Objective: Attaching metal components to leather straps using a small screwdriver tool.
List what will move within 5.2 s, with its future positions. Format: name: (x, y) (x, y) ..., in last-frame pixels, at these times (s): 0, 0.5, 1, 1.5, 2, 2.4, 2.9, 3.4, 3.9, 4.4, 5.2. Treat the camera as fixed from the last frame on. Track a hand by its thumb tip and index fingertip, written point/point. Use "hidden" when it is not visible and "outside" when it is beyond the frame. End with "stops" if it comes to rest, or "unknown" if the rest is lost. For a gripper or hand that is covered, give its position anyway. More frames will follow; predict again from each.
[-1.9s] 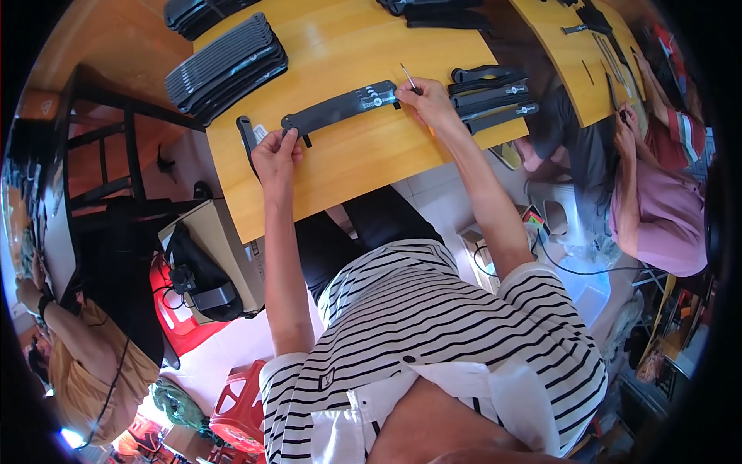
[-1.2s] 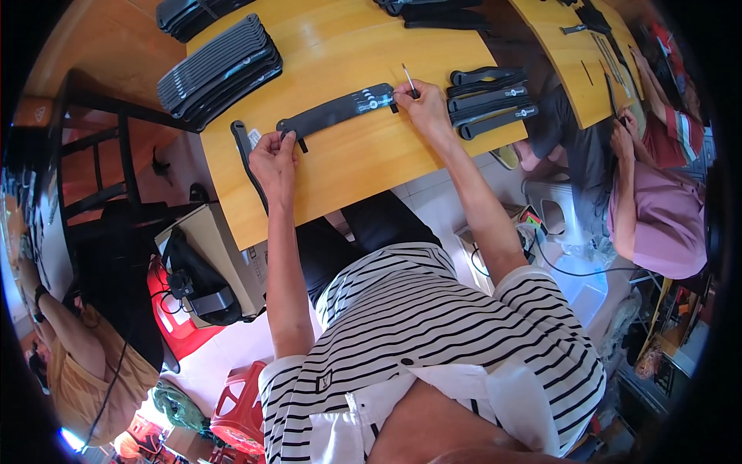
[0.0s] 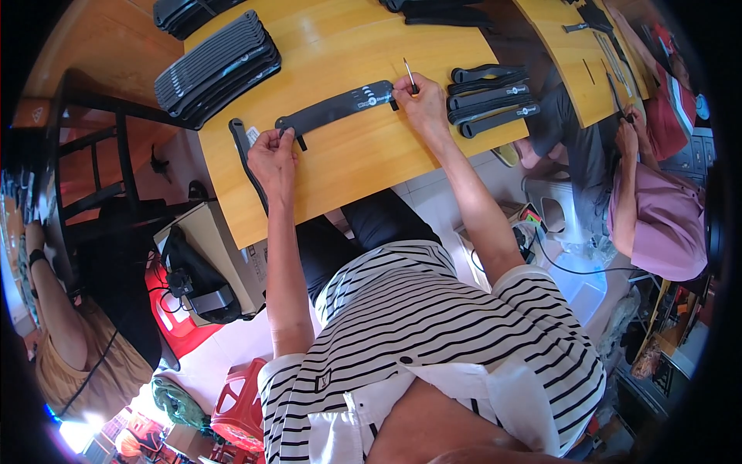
small orange-handled screwdriver: (415, 89) (413, 90) (413, 89) (412, 89) (407, 88) (419, 81) (373, 55) (375, 56) (379, 52) (346, 198) (347, 203)
small bundle of black straps: (247, 164) (247, 164) (247, 164) (247, 164) (247, 164) (247, 164) (247, 164) (247, 164) (242, 186) (257, 211) (240, 236)
black strap with white logo: (337, 110) (335, 112) (336, 112) (337, 113) (339, 116) (325, 128) stops
left hand: (290, 129)/(287, 135) (290, 129)/(286, 134) (290, 130)/(285, 135) (290, 130)/(285, 136) (289, 130)/(279, 134) (277, 128)/(268, 124) (385, 114)/(361, 77) (354, 121)/(322, 89) (268, 174)/(241, 174) (288, 181)/(291, 184) (290, 183)/(303, 175)
right hand: (396, 92)/(399, 89) (395, 91)/(398, 87) (395, 90)/(398, 88) (396, 91)/(398, 88) (396, 88)/(398, 86) (405, 79)/(405, 80) (374, 65)/(376, 56) (377, 62)/(378, 56) (378, 53)/(380, 50) (331, 199)/(323, 186) (361, 203)/(338, 188)

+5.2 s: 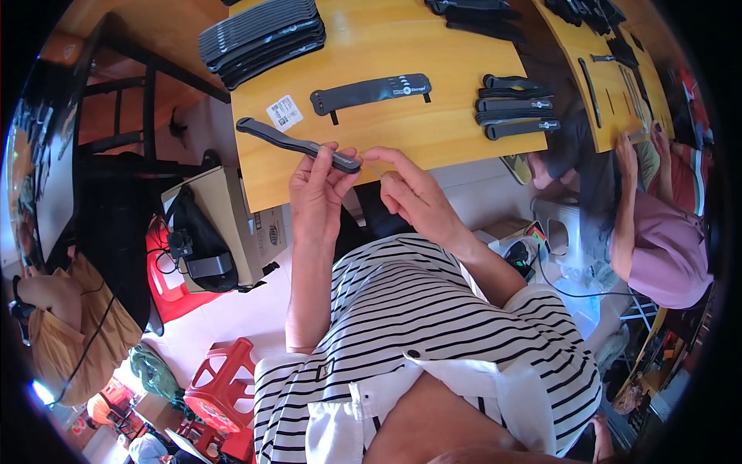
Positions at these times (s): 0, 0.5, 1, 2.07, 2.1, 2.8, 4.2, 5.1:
small orange-handled screwdriver: (373, 177) (374, 179) (372, 174) (363, 170) (365, 171) (377, 171) (397, 190) (394, 191)
small bundle of black straps: (299, 145) (284, 146) (275, 175) (278, 190) (275, 187) (277, 164) (310, 160) (314, 145)
left hand: (321, 149)/(334, 145) (326, 149)/(328, 142) (334, 159)/(328, 144) (335, 152)/(322, 147) (333, 152)/(321, 146) (341, 158)/(338, 152) (359, 164)/(362, 158) (366, 169)/(366, 164)
right hand: (388, 177)/(368, 160) (380, 182)/(358, 153) (375, 178)/(356, 147) (363, 174)/(354, 146) (367, 169)/(358, 141) (379, 169)/(366, 149) (405, 196)/(381, 167) (397, 195)/(376, 176)

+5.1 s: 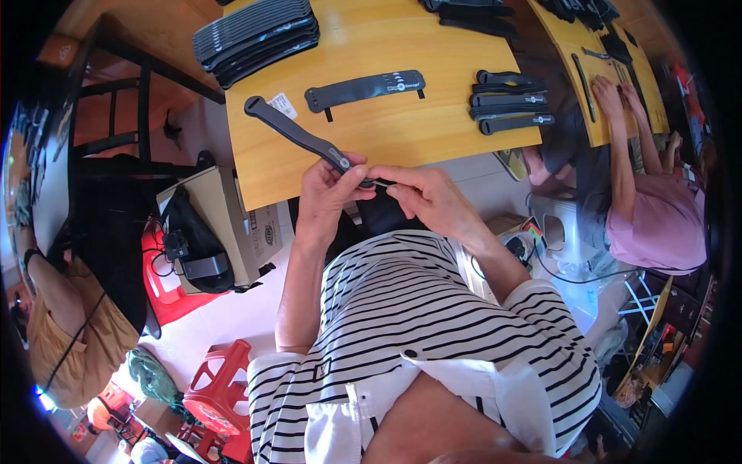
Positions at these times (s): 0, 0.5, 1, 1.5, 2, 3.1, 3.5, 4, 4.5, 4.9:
small orange-handled screwdriver: (390, 187) (382, 190) (377, 198) (400, 186) hidden hidden hidden (453, 158) (462, 117) (447, 90)
small bundle of black straps: (308, 140) (313, 149) (342, 140) (360, 142) (394, 168) (270, 146) stops
black strap with white logo: hidden hidden hidden hidden hidden (508, 61) (376, 144) (361, 144) (373, 120) (368, 96)
left hand: (361, 164)/(361, 160) (366, 187)/(354, 194) (353, 198)/(352, 204) (351, 191)/(360, 212) (381, 206)/(384, 234) (268, 197)/(296, 208) (353, 183)/(387, 200) (358, 137)/(380, 134) (314, 124)/(319, 121) (317, 104)/(315, 107)
right hand: (393, 190)/(371, 172) (384, 195)/(361, 179) (384, 205)/(354, 187) (376, 196)/(374, 184) (394, 205)/(400, 215) (561, 67)/(564, 76) (465, 163)/(458, 147) (430, 157)/(429, 155) (437, 116)/(440, 120) (427, 88)/(430, 93)

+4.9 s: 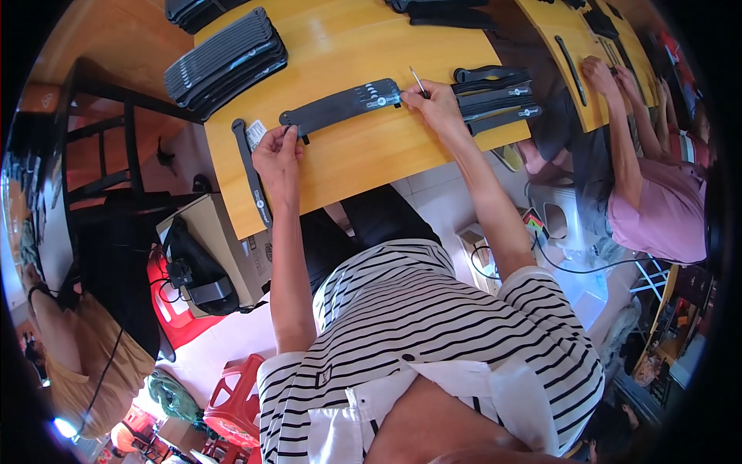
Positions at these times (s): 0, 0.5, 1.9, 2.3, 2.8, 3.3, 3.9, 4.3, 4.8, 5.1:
small orange-handled screwdriver: (424, 94) (420, 94) (419, 93) (418, 93) (419, 94) (417, 93) (420, 81) (388, 61) stops
left hand: (294, 127)/(293, 129) (293, 126)/(292, 130) (294, 127)/(291, 132) (293, 127)/(291, 132) (294, 126)/(291, 133) (293, 127)/(289, 133) (283, 125)/(270, 123) (374, 109)/(343, 79) (332, 121)/(299, 94) (280, 142)/(241, 128)
right hand: (403, 94)/(407, 99) (400, 96)/(407, 98) (399, 96)/(407, 99) (399, 96)/(406, 100) (400, 96)/(406, 100) (400, 95)/(408, 99) (406, 80)/(412, 81) (371, 59)/(378, 55) stops

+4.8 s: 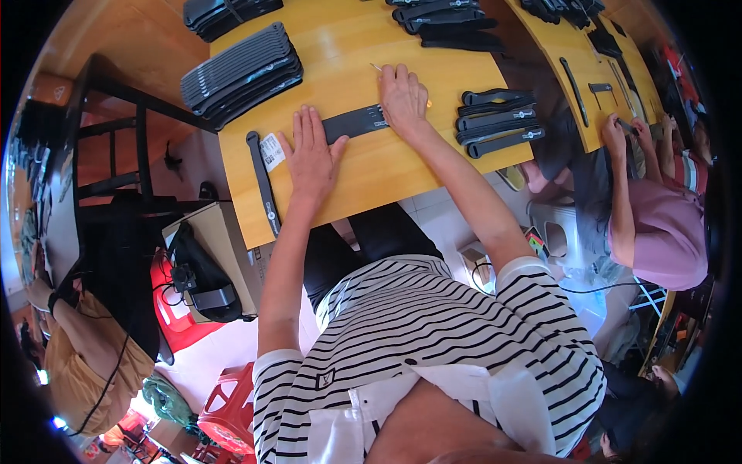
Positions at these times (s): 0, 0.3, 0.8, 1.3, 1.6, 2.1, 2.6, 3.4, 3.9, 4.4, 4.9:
small orange-handled screwdriver: (401, 85) (402, 83) (396, 73) (365, 216) (386, 216) (369, 216) (369, 215) (359, 205) (358, 209) (363, 202) (361, 201)
small bundle of black straps: (263, 184) (263, 184) (256, 200) (294, 176) (291, 179) (279, 185) (270, 189) (273, 241) (265, 238) (259, 225) (263, 238)
left hand: (344, 138)/(313, 110) (293, 156)/(256, 140) (267, 204)/(264, 203) (307, 180)/(317, 172) (323, 190)/(331, 176) (315, 193)/(320, 178) (319, 194)/(316, 177) (327, 205)/(317, 190) stops
right hand: (381, 80)/(389, 78) (382, 79)/(388, 76) (386, 75)/(392, 74) (339, 221)/(337, 204) (367, 196)/(357, 191) (371, 216)/(358, 191) (372, 215)/(355, 185) (363, 207)/(348, 182) (359, 204)/(347, 178) (365, 198)/(349, 185) (362, 208)/(348, 182)

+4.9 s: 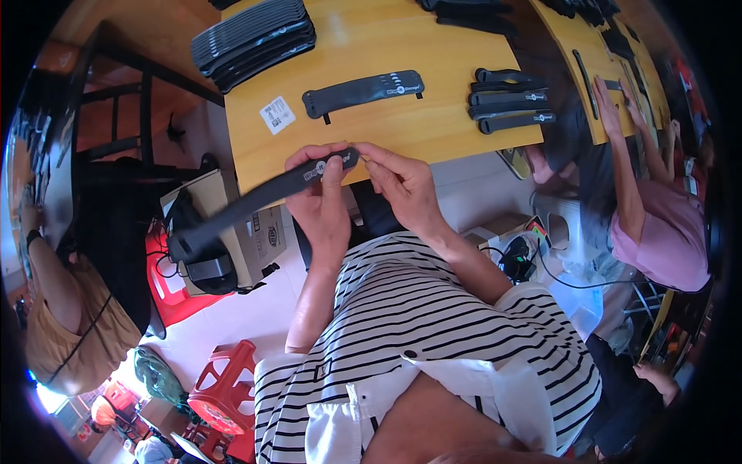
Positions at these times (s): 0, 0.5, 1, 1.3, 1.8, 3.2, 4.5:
small orange-handled screwdriver: (370, 164) (382, 189) (379, 190) (377, 187) (381, 193) (431, 227) (438, 193)
small bundle of black straps: (264, 195) (301, 138) (311, 136) (321, 141) (339, 147) (375, 204) (260, 149)
black strap with white logo: hidden hidden hidden hidden hidden (405, 182) (350, 154)
left hand: (333, 159)/(323, 149) (335, 167)/(343, 157) (340, 163)/(350, 157) (346, 166)/(353, 169) (362, 190)/(359, 199) (358, 205)/(348, 243) (336, 166)/(381, 180)
right hand: (370, 172)/(358, 143) (388, 187)/(356, 172) (386, 186)/(356, 170) (380, 189)/(358, 172) (383, 198)/(357, 181) (434, 158)/(430, 172) (445, 168)/(431, 154)

